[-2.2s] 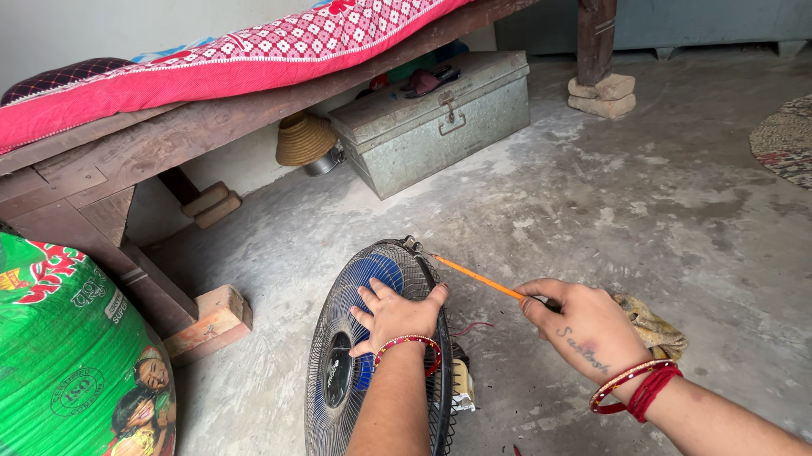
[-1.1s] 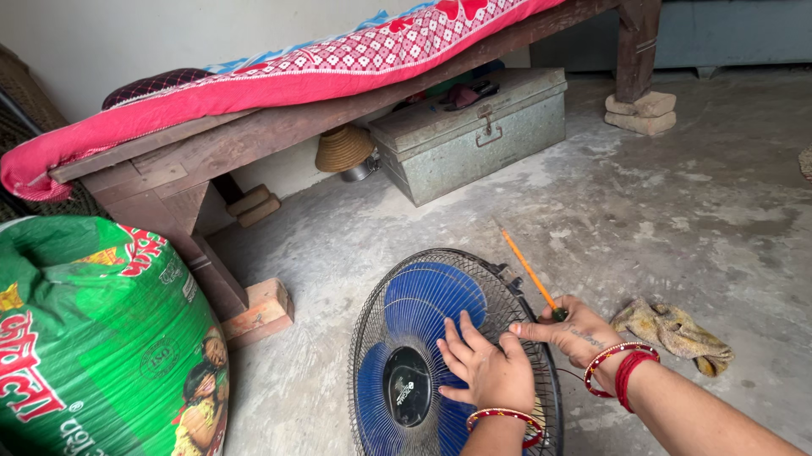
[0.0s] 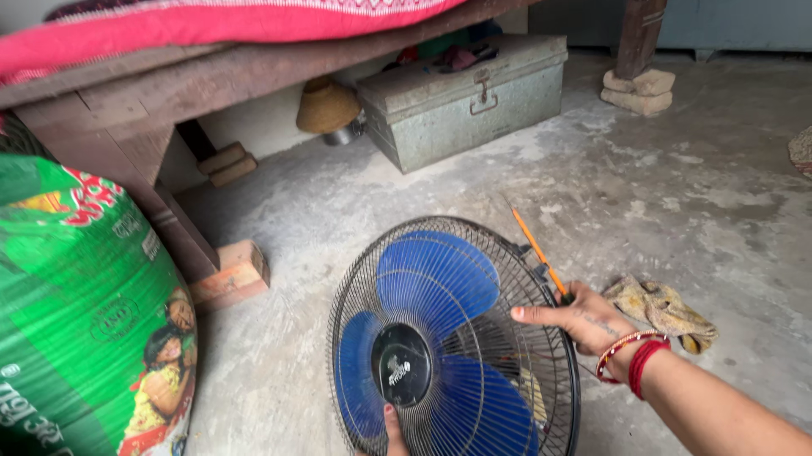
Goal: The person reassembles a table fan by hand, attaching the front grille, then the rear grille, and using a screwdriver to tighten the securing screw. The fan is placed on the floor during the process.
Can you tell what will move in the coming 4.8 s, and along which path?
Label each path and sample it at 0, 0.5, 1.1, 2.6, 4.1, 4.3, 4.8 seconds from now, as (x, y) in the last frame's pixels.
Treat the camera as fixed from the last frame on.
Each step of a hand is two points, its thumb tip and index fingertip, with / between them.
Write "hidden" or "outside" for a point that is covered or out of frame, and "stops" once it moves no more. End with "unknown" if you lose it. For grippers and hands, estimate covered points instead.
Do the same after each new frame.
black table fan with blue blades: (450, 348) (462, 331) (457, 303) (459, 281) (444, 272) stops
orange screwdriver with dark handle: (543, 258) (574, 271) (566, 281) (607, 208) (554, 190) (555, 188) (543, 158)
left hand: (385, 394)/(353, 418) (394, 366)/(364, 390) (414, 285)/(403, 283) (493, 353)/(468, 268) (426, 337)/(394, 277) (426, 335)/(390, 280) (420, 341)/(391, 281)
right hand: (519, 312)/(559, 298) (529, 312)/(564, 318) (486, 304)/(538, 322) (574, 215)/(587, 226) (487, 215)/(537, 225) (484, 217)/(533, 228) (534, 187)/(550, 199)

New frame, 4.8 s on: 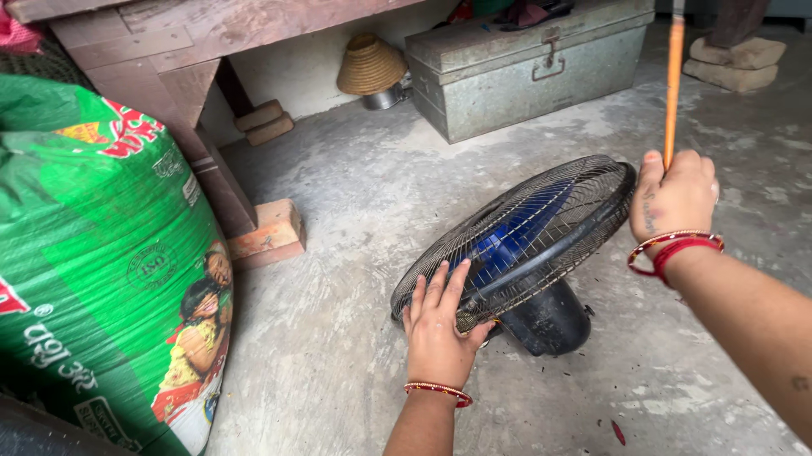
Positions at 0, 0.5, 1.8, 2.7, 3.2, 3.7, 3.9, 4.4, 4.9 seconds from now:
black table fan with blue blades: (518, 251) (524, 248) (538, 253) (537, 244) (536, 244) (530, 242) stops
orange screwdriver with dark handle: (670, 120) (610, 126) (553, 249) (532, 256) (527, 272) (507, 273) (507, 273) (503, 284) (511, 289)
left hand: (493, 331)/(465, 257) (473, 305)/(458, 235) (457, 305)/(441, 235) (455, 303)/(439, 233) (455, 301)/(437, 234) stops
right hand: (651, 156)/(668, 174) (626, 173)/(644, 180) (628, 249)/(585, 218) (594, 267)/(561, 240) (584, 284)/(563, 255) (554, 290)/(551, 280) (577, 281)/(553, 266) (535, 324)/(528, 284) (555, 311)/(535, 295)

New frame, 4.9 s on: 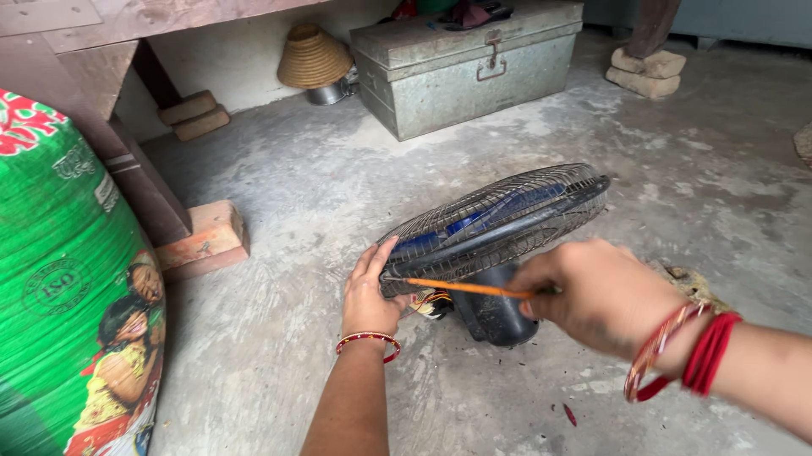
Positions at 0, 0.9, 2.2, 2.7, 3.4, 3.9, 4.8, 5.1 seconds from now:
orange screwdriver with dark handle: (480, 289) (475, 271) (467, 259) (464, 275) (463, 250) (465, 263) (466, 252) (464, 257)
right hand: (523, 308)/(503, 293) (536, 281)/(504, 261) (552, 277)/(520, 263) (528, 276)/(497, 268) (520, 252)/(503, 251) (525, 268)/(514, 255) (523, 254)/(538, 261) (522, 250)/(516, 239)

